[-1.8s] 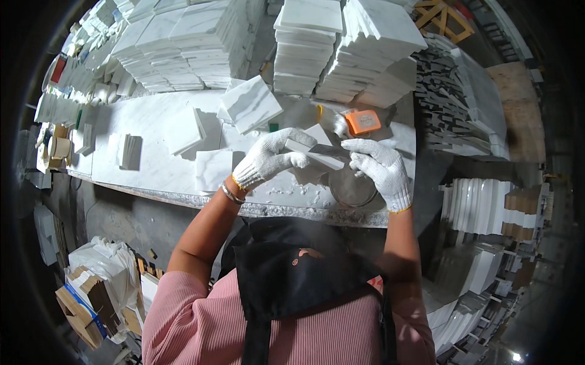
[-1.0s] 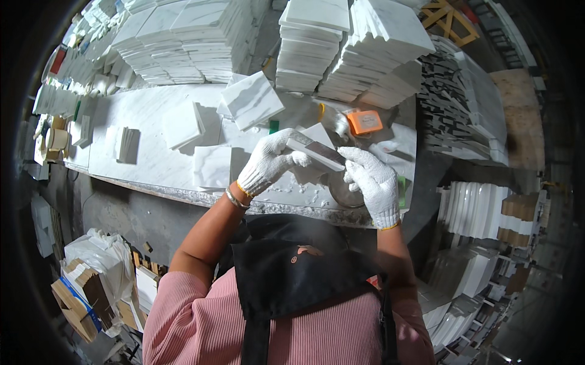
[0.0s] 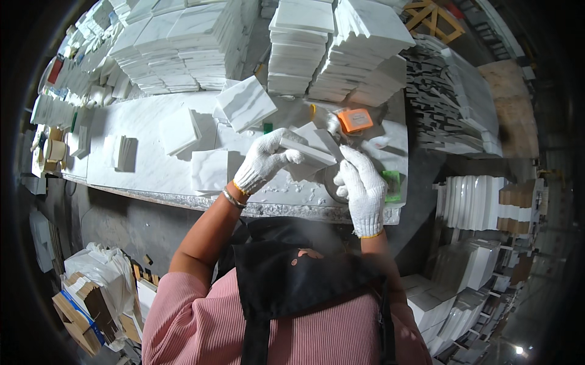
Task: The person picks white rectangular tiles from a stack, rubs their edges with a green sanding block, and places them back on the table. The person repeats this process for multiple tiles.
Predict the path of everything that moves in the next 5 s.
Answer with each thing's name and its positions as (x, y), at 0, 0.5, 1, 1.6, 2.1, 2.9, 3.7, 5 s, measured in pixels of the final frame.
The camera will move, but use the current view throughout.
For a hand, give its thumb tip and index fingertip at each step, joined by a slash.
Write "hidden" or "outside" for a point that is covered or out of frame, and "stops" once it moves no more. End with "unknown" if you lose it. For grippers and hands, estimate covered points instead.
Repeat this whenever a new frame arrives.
white marble tile with grey veins: (308, 152) (309, 154) (307, 154) (320, 176) (311, 154) (303, 146) (310, 149) (311, 148)
flat metal scraper blade: (330, 145) (341, 143) (315, 145) (323, 158) (329, 168) (365, 155) (323, 147) (322, 154)
left hand: (305, 158)/(303, 145) (304, 158)/(303, 145) (304, 151)/(307, 139) (327, 166)/(338, 164) (303, 164)/(307, 155) (310, 151)/(308, 146) (305, 153)/(310, 142) (307, 155)/(309, 144)
right hand: (345, 166)/(341, 150) (357, 167)/(357, 147) (327, 167)/(326, 147) (342, 182)/(333, 167) (326, 172)/(330, 165) (372, 172)/(369, 164) (342, 151)/(333, 139) (346, 161)/(337, 150)

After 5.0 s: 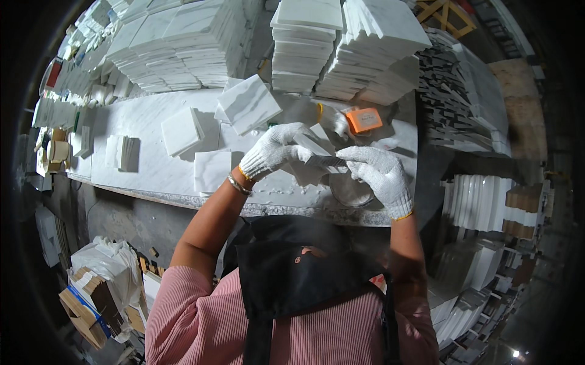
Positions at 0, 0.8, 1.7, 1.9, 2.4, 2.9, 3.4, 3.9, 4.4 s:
white marble tile with grey veins: (316, 151) (319, 154) (317, 155) (302, 150) (310, 162) (309, 161) (312, 159) (321, 166) (321, 166)
flat metal scraper blade: (326, 162) (338, 152) (329, 157) (368, 156) (333, 158) (324, 174) (370, 182) (365, 198) hidden
green sanding block: (399, 188) (399, 188) (399, 188) (399, 188) (399, 188) (399, 188) (399, 188) (398, 187) (361, 177)
left hand: (311, 159)/(314, 147) (313, 160)/(315, 146) (315, 154)/(317, 134) (322, 155)/(326, 124) (303, 194)/(302, 138) (301, 197)/(300, 142) (302, 192)/(305, 149) (310, 196)/(319, 151) (313, 195)/(322, 151)
right hand: (352, 166)/(343, 154) (356, 174)/(352, 155) (343, 181)/(341, 160) (383, 174)/(382, 158) (350, 167)/(343, 156) (336, 186)/(330, 176) (376, 196)/(375, 185) (394, 192)/(412, 178) (364, 187)/(365, 169)

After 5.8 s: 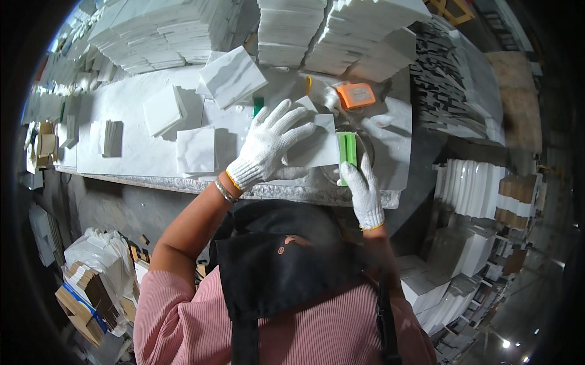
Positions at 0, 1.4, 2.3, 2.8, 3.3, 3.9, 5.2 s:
green sanding block: (346, 156) (350, 145) (348, 138) (343, 147) (361, 141) (391, 157) (393, 168)
left hand: (302, 171)/(313, 126) (299, 164)/(316, 122) (304, 164)/(319, 125) (306, 170)/(319, 126) (304, 169)/(317, 123) (318, 219)/(342, 197) (298, 179)/(311, 163)
right hand: (347, 161)/(350, 144) (346, 149)/(351, 134) (339, 146)/(358, 132) (335, 153)/(361, 132) (353, 146)/(368, 135) (380, 159)/(392, 146) (329, 139)/(330, 130)

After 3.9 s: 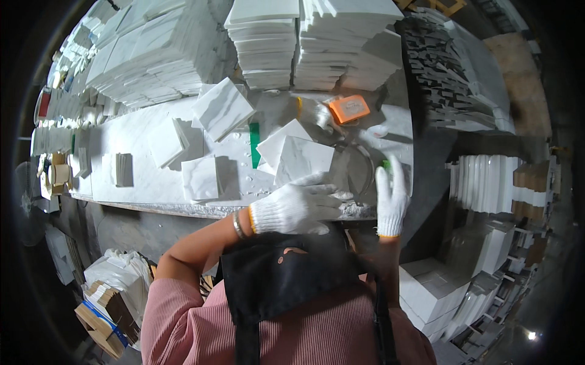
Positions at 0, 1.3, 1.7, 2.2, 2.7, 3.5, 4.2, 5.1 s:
white marble tile with grey veins: (304, 162) (309, 164) (303, 176) (302, 191) (309, 188) (306, 187) (312, 195) (304, 187)
green sanding block: (387, 170) (389, 182) stops
left hand: (320, 236)/(342, 213) (297, 199)/(307, 184) (290, 174)/(292, 151) (292, 178)/(297, 165) (295, 179)/(299, 165) (306, 183)/(300, 162) (312, 189)/(316, 174) (293, 186)/(302, 175)
right hand: (379, 171)/(391, 156) (326, 156)/(327, 146) (319, 180)/(325, 159) (356, 147)/(348, 143) (347, 179)/(332, 162) (316, 155)/(315, 136) (336, 187)/(330, 172) (360, 192)/(361, 180)

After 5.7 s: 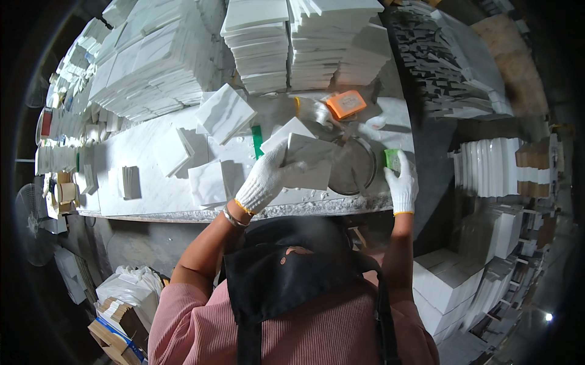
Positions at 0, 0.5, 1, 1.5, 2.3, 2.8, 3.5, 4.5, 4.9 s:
green sanding block: (392, 162) (351, 162) (334, 164) (337, 163) (343, 147) (330, 165) (397, 161) stops
left hand: (305, 167)/(303, 147) (294, 184)/(301, 135) (299, 168)/(313, 136) (300, 167)/(314, 137) (301, 178)/(312, 137) (304, 187)/(311, 136) (331, 199)/(343, 159) (265, 179)/(267, 166) (255, 153)/(285, 152)
right hand: (388, 168)/(402, 152) (357, 166)/(355, 151) (331, 177)/(354, 151) (334, 172)/(359, 143) (337, 158)/(359, 133) (326, 175)/(350, 141) (396, 161)/(406, 149) (331, 147)/(333, 141) (338, 163)/(338, 153)

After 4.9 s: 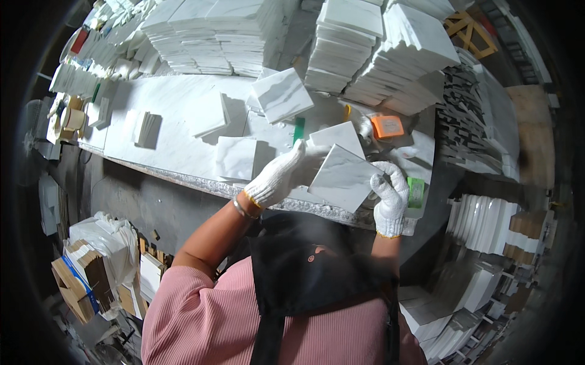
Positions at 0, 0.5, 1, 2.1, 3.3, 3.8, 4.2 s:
white marble tile with grey veins: (345, 178) (334, 182) (307, 138) (275, 96) (275, 85) stops
plain white marble tile: (335, 141) (335, 141) (335, 141) (335, 141) (340, 149) (335, 155) (324, 160)
left hand: (304, 143)/(326, 151) (313, 164)/(321, 159) (280, 117)/(293, 109) (302, 117)/(300, 66) (273, 148)/(275, 130) (312, 168)/(310, 163) (316, 165)/(311, 163)
right hand: (371, 177)/(372, 168) (375, 176)/(366, 170) (326, 191)/(327, 179) (345, 178)/(343, 163) (364, 165)/(369, 152) (357, 179)/(361, 169) (351, 183)/(352, 178)

